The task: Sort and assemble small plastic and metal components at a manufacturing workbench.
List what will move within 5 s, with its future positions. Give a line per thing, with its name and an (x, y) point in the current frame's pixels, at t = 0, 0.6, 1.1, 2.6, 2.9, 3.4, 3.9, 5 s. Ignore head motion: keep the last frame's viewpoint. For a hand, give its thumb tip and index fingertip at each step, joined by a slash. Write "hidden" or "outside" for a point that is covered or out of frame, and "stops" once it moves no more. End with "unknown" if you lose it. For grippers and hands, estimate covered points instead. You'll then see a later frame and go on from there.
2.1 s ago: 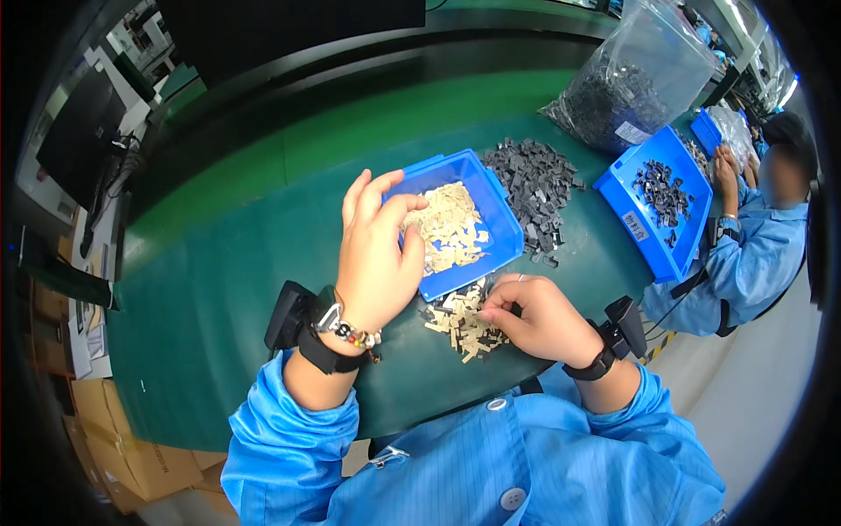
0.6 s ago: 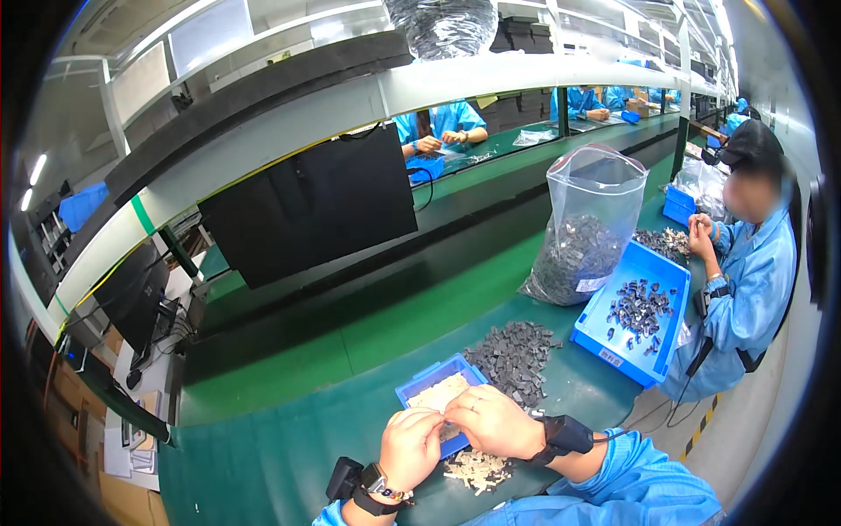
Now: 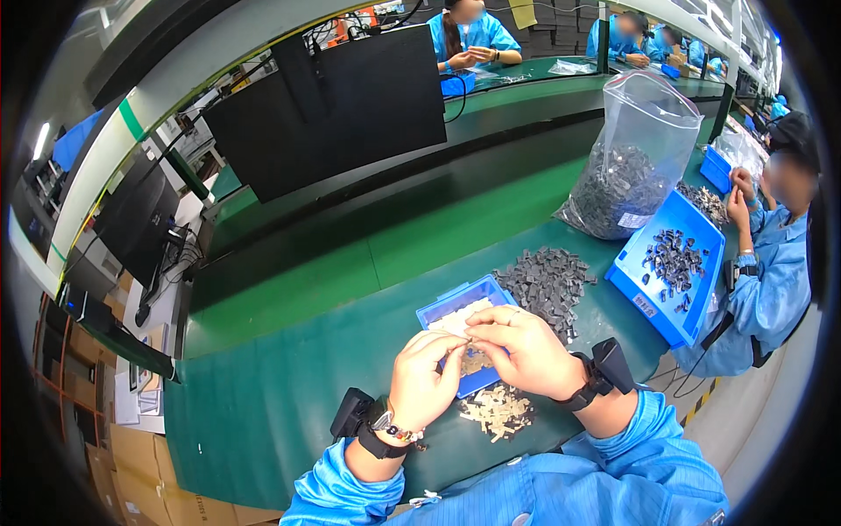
small black adhesive strip with tan backing: (469, 341) (471, 344) (472, 344) (462, 348) (469, 343) (462, 354) (469, 357) (522, 286)
left hand: (458, 348)/(459, 341) (464, 350)/(463, 345) (466, 352)/(469, 348) (450, 352)/(448, 354) (454, 346)/(463, 337) (449, 358)/(459, 362) (457, 362)/(463, 360) (473, 367)/(479, 347)
right hand: (487, 341)/(473, 334) (484, 348)/(478, 346) (483, 348)/(478, 347) (480, 345)/(476, 340) (491, 352)/(480, 346) (478, 363)/(475, 356) (483, 357)/(485, 355) (538, 314)/(522, 284)

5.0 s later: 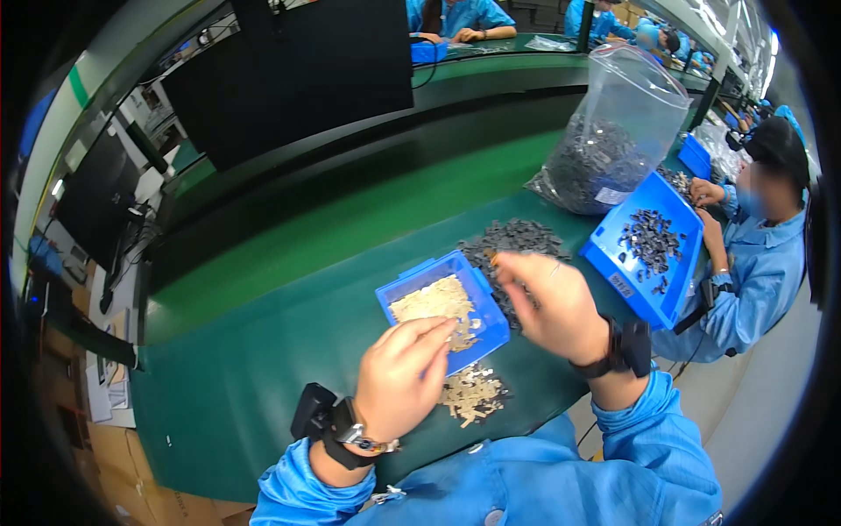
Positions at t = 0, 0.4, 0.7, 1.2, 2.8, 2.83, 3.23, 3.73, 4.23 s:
small black adhesive strip with tan backing: (494, 260) (424, 307) (439, 312) (457, 330) (458, 331) (457, 331) (458, 339) (455, 357) hidden
small dark gray plastic housing: hidden (442, 332) (438, 340) (442, 342) (445, 345) (445, 345) (446, 350) (453, 364) (558, 300)
left hand: (441, 347)/(447, 327) (437, 344)/(436, 331) (434, 346)/(432, 341) (426, 342)/(430, 339) (430, 348)/(432, 343) (430, 348)/(432, 343) (427, 352)/(433, 349) (442, 361)/(443, 359) (437, 354)/(419, 361)
right hand: (511, 291)/(495, 258) (451, 345)/(429, 308) (446, 347)/(445, 300) (459, 342)/(453, 339) (459, 346)/(455, 341) (459, 346)/(455, 342) (459, 354)/(461, 350) (461, 374)/(456, 355) (553, 308)/(549, 300)

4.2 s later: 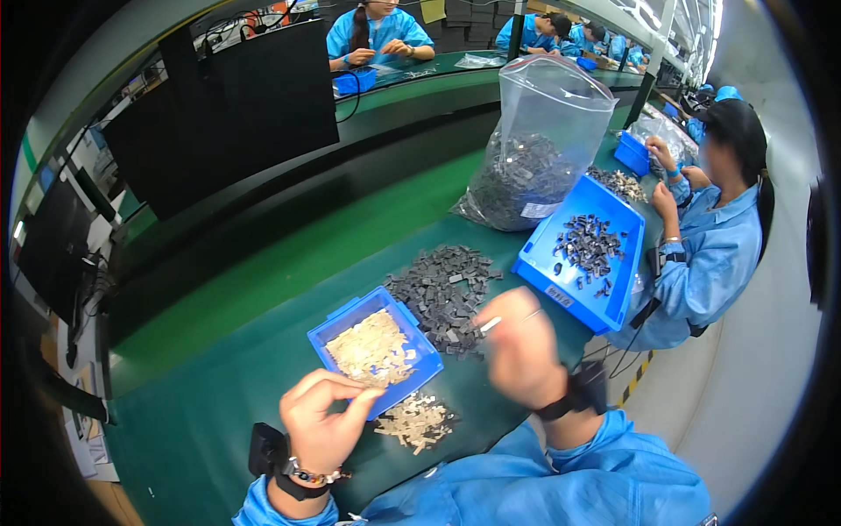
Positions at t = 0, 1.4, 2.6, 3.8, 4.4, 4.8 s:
left hand: (375, 389)/(358, 398) (379, 372)/(373, 374) (419, 428)/(414, 410) (372, 399)/(376, 387) (383, 385)/(386, 372) (380, 383)/(384, 377)
right hand: (486, 333)/(479, 326) (430, 411)/(422, 402) (450, 409)/(445, 405) (397, 362)/(392, 349) (404, 379)/(395, 377) (401, 380)/(390, 376)

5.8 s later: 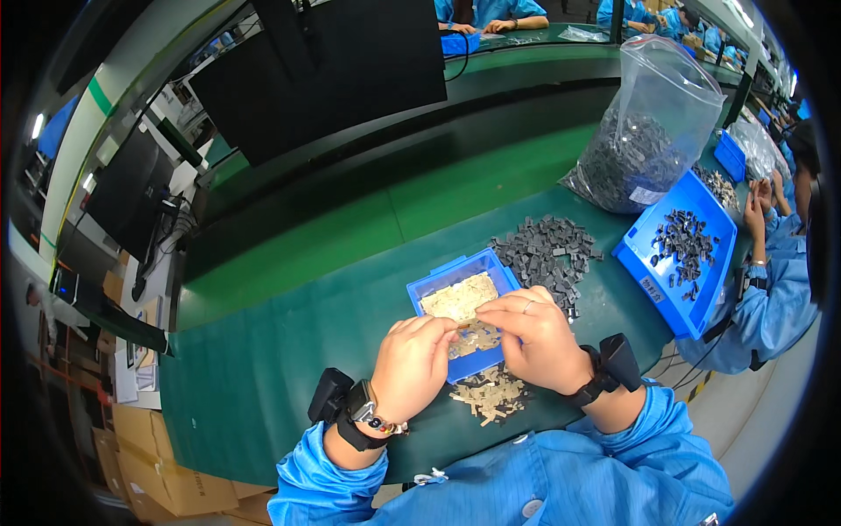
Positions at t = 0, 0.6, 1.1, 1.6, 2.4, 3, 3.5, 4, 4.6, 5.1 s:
small black adhesive strip with tan backing: (468, 321) (474, 339) (476, 341) (475, 341) (479, 334) (476, 340) hidden hidden (486, 289) (492, 331)
left hand: (447, 332)/(453, 329) (464, 343)/(465, 337) (466, 347)/(470, 343) (466, 346)/(466, 342) (452, 337)/(456, 331) (463, 347)/(473, 352) (461, 352)/(465, 333) (467, 350)/(470, 333) (472, 352)/(483, 341) (459, 348)/(467, 340)
right hand: (497, 328)/(484, 324) (485, 341)/(479, 342) (489, 347)/(482, 347) (491, 344)/(486, 342) (497, 341)/(486, 335) (494, 348)/(487, 338) (550, 283)/(549, 275) (571, 259)/(560, 226) (498, 354)/(484, 296) (494, 342)/(488, 341)

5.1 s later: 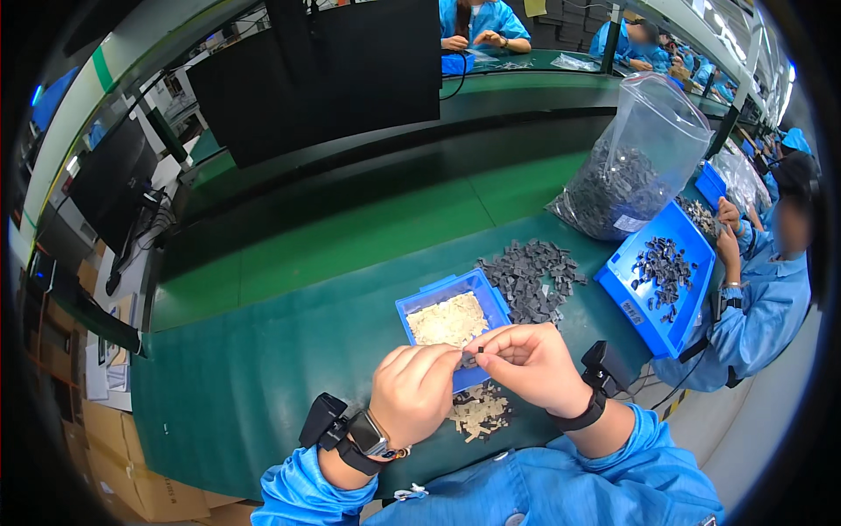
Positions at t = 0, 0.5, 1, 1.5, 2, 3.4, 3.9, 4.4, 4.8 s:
small black adhesive strip with tan backing: (480, 350) (478, 351) (476, 351) (477, 361) (485, 370) hidden hidden hidden hidden
small dark gray plastic housing: (468, 359) (470, 360) (468, 360) (472, 369) (484, 373) hidden hidden hidden hidden
left hand: (447, 366)/(455, 358) (451, 373)/(457, 355) (448, 367)/(457, 356) (457, 366)/(461, 362) (468, 377)/(473, 362) (372, 514)/outside (362, 348)/(358, 317) (375, 370)/(372, 343) (388, 374)/(392, 358)
right hand: (481, 360)/(476, 359) (478, 364)/(474, 362) (474, 363)/(473, 360) (478, 374)/(478, 355) (469, 379)/(479, 369) unknown

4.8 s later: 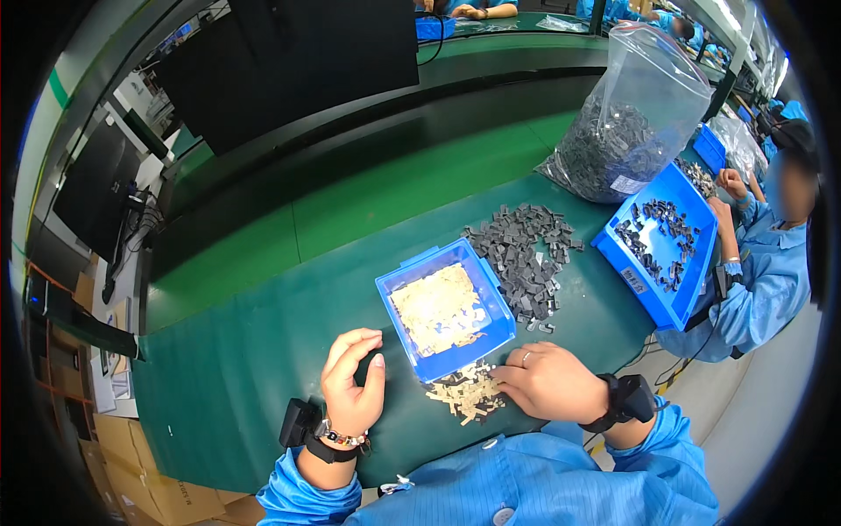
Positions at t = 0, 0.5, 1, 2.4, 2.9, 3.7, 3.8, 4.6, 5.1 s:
small black adhesive strip with tan backing: hidden (482, 385) (484, 383) (456, 356) (443, 336) (451, 339) (449, 341) (453, 340) (467, 336)
left hand: (377, 356)/(379, 339) (378, 358)/(382, 342) (467, 393)/(470, 380) (453, 367)/(458, 363) (433, 346)/(433, 346) (441, 352)/(440, 354) (439, 349)/(439, 349) (447, 355)/(449, 350) (425, 344)/(429, 338)
right hand: (505, 392)/(503, 381) (493, 392)/(486, 385) (492, 387)/(481, 380) (477, 362)/(460, 354) (484, 334)/(460, 313) (459, 348)/(458, 347) (459, 346)/(459, 347) (463, 350)/(462, 351) (478, 347)/(477, 346)

